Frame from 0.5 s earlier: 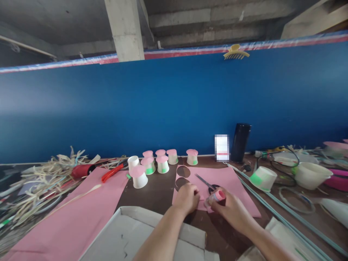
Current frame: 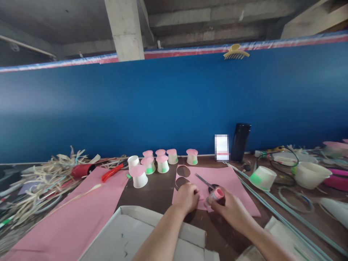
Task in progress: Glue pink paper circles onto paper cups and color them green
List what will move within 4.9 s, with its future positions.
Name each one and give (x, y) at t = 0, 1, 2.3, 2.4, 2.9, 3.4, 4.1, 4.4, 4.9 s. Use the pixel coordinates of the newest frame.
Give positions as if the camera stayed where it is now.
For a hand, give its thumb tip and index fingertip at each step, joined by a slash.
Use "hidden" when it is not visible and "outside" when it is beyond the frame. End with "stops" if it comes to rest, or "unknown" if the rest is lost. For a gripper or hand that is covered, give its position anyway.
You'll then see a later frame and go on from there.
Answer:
glue stick with pink end: (215, 196) (216, 192) (222, 189) (221, 189) (213, 192) (216, 192) (221, 189) stops
left hand: (198, 194)/(199, 197) (199, 194)/(199, 197) (196, 205)/(202, 205) (197, 207)/(202, 207) (195, 208)/(202, 208) (194, 205)/(201, 205) (194, 203)/(198, 207) (195, 204)/(198, 207) (198, 201)/(201, 202)
right hand: (212, 199)/(214, 199) (211, 195)/(215, 197) (216, 191)/(220, 193) (215, 191)/(219, 194) (208, 195)/(210, 195) (211, 194)/(213, 196) (223, 185)/(221, 186) stops

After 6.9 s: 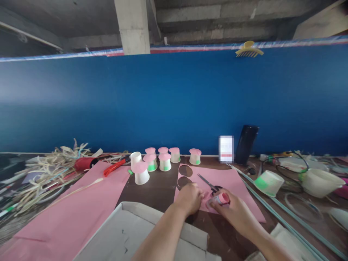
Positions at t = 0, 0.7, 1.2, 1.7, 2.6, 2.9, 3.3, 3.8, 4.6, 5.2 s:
glue stick with pink end: (219, 199) (221, 196) (212, 192) (212, 192) (213, 196) (218, 193) (211, 194) stops
right hand: (213, 200)/(215, 200) (216, 196)/(217, 193) (209, 197)/(209, 196) (210, 198)/(212, 199) (210, 202)/(211, 201) (215, 196)/(217, 198) (209, 200)/(209, 200) (208, 198)/(209, 200) (210, 200)/(211, 200) (209, 197)/(213, 201)

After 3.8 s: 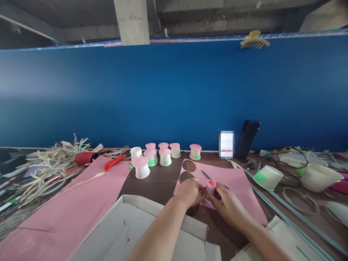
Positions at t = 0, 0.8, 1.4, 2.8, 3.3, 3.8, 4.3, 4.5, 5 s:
glue stick with pink end: (211, 187) (211, 190) (212, 188) (216, 188) (215, 198) (224, 187) (209, 189) (213, 197) (212, 191)
right hand: (208, 192)/(209, 194) (210, 193)/(210, 194) (209, 191)/(212, 194) (212, 193)/(213, 194) (211, 200)/(209, 195) (219, 190)/(220, 192) (207, 195)/(210, 196) (211, 196)/(213, 197) (208, 194)/(212, 198)

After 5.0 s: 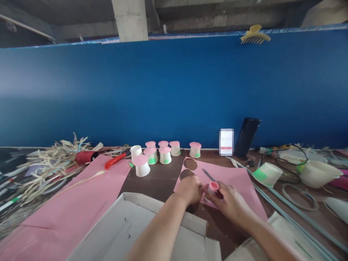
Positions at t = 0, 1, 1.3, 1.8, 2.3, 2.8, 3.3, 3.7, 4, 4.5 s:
glue stick with pink end: (212, 188) (213, 192) (238, 183) (251, 186) (259, 195) (271, 202) stops
pink paper circle: (206, 189) (207, 189) (208, 188) (207, 188) (208, 189) (205, 178) (217, 170) stops
left hand: (203, 188)/(201, 193) (203, 189)/(201, 194) (203, 188)/(200, 194) (202, 188)/(200, 194) (203, 188)/(200, 195) (205, 178)/(203, 185) (210, 178)/(215, 169) (206, 167)/(203, 168) (207, 171)/(206, 176) (211, 174)/(211, 179)
right hand: (208, 191)/(212, 195) (211, 195)/(213, 196) (233, 179)/(230, 184) (243, 180)/(248, 184) (251, 180)/(259, 184) (224, 176)/(223, 188) (219, 178)/(224, 187) (221, 179)/(226, 188) (218, 180)/(221, 188) (218, 181)/(221, 188)

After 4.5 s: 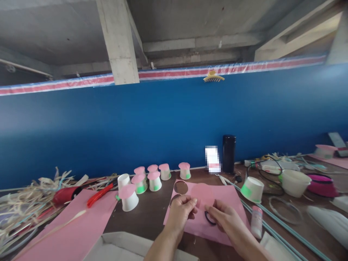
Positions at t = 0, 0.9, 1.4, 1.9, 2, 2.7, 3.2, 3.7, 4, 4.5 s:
left hand: (197, 198)/(198, 203) (199, 198)/(199, 203) (199, 198)/(198, 205) (200, 200)/(200, 206) (201, 202)/(200, 206) (204, 202)/(202, 207) (205, 202)/(205, 208) (203, 202)/(203, 207) (206, 202)/(205, 210) (207, 204)/(207, 212)
right hand: (205, 204)/(210, 212) (205, 204)/(209, 210) (205, 204)/(207, 210) (205, 204)/(206, 208) (205, 204)/(206, 208) (203, 203)/(203, 207) (206, 203)/(205, 204) (205, 202)/(205, 208) (205, 203)/(207, 209) (206, 201)/(208, 209)

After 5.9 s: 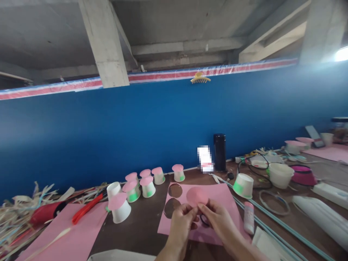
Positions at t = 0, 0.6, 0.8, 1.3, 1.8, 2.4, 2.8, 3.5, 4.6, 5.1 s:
pink paper circle: (197, 196) (198, 196) (199, 199) (197, 197) (194, 196) (187, 191) (186, 191) (185, 189) (153, 178) (152, 176)
white paper cup with green patch: (244, 186) (244, 186) (244, 186) (244, 186) (244, 186) (244, 186) (244, 184) (215, 178) hidden hidden
left hand: (198, 205)/(198, 213) (200, 205)/(198, 215) (200, 206)/(199, 215) (198, 205)/(198, 212) (197, 204)/(196, 213) (190, 200)/(190, 206) (188, 200)/(189, 206) (181, 197)/(183, 197) (148, 189)/(151, 186) (148, 188)/(150, 186)
right hand: (199, 202)/(200, 209) (198, 202)/(200, 209) (199, 204)/(202, 211) (198, 204)/(200, 210) (198, 204)/(201, 208) (247, 177)/(265, 174) (236, 178)/(262, 176) (212, 175)/(225, 165) unknown

